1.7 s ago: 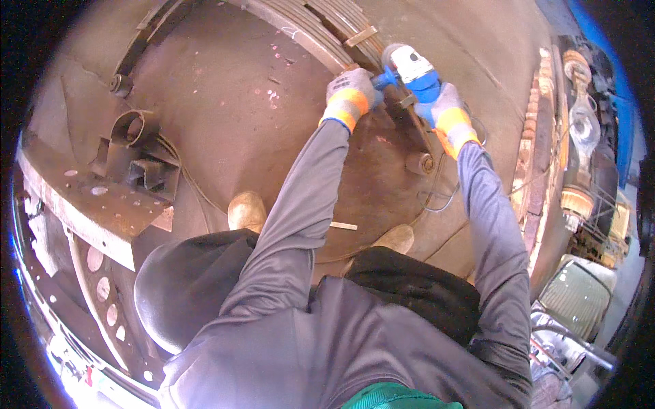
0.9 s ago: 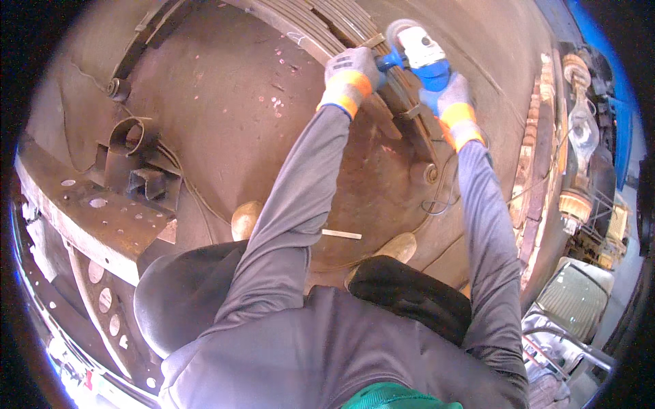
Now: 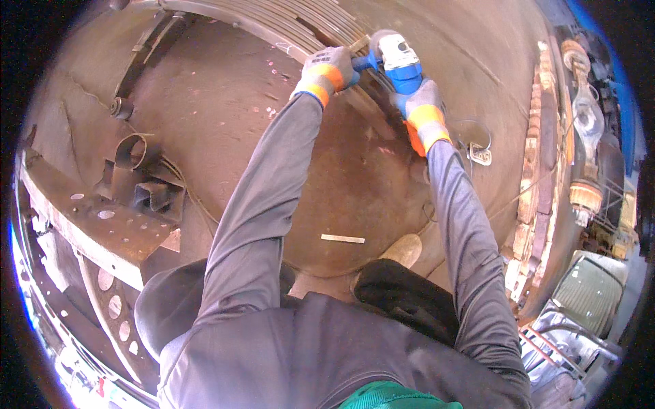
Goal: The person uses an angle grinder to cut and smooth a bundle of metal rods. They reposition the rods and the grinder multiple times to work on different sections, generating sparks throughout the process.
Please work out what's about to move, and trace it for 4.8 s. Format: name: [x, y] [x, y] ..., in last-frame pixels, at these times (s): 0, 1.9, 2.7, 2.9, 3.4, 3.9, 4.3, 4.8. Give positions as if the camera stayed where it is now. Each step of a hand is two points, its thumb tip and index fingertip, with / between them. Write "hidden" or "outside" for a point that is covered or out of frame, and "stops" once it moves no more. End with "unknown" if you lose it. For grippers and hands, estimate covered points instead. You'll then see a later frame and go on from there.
blue and orange angle grinder: [402, 70] hidden hidden [468, 74] [345, 90] [346, 76] stops
left hand: [349, 73]/[343, 67] [341, 390]/[354, 372] [366, 356]/[379, 335] [379, 229]/[389, 182] [330, 50]/[350, 14] [358, 34]/[354, 21] [379, 38]/[376, 34] [385, 44]/[381, 35]

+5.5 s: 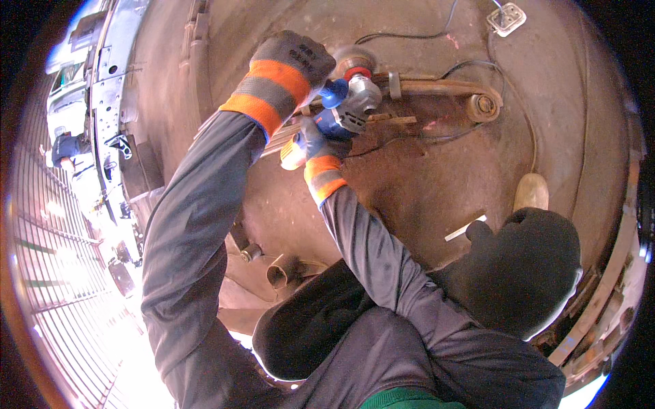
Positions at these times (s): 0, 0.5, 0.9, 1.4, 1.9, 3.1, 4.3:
blue and orange angle grinder: [344, 110] [335, 111] [344, 112] [342, 116] [340, 122] [327, 117] [322, 111]
left hand: [312, 77]/[307, 70] [317, 72]/[312, 66] [319, 70]/[315, 65] [305, 81]/[301, 76] [309, 88]/[306, 83] [293, 92]/[287, 84] [293, 75]/[291, 69]
right hand: [294, 120]/[322, 117] [298, 116]/[323, 117] [301, 114]/[325, 112] [294, 120]/[322, 114] [298, 124]/[309, 123] [282, 131]/[303, 121] [282, 118]/[305, 112]

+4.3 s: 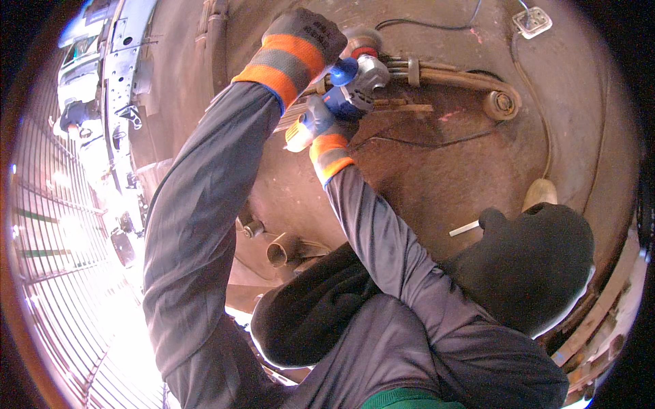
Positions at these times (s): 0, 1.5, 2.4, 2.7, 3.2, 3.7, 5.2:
blue and orange angle grinder: [350, 93] [349, 99] [335, 97] [334, 96] [339, 97] [383, 120] [430, 110]
left hand: [325, 51]/[323, 46] [308, 70]/[303, 66] [280, 75]/[279, 68] [283, 69]/[283, 63] [302, 61]/[296, 55] [341, 95]/[337, 90] [384, 75]/[378, 71]
right hand: [308, 96]/[331, 92] [312, 108]/[322, 109] [297, 116]/[308, 118] [294, 112]/[306, 112] [300, 105]/[317, 99] [332, 135]/[354, 125] [388, 109]/[413, 102]

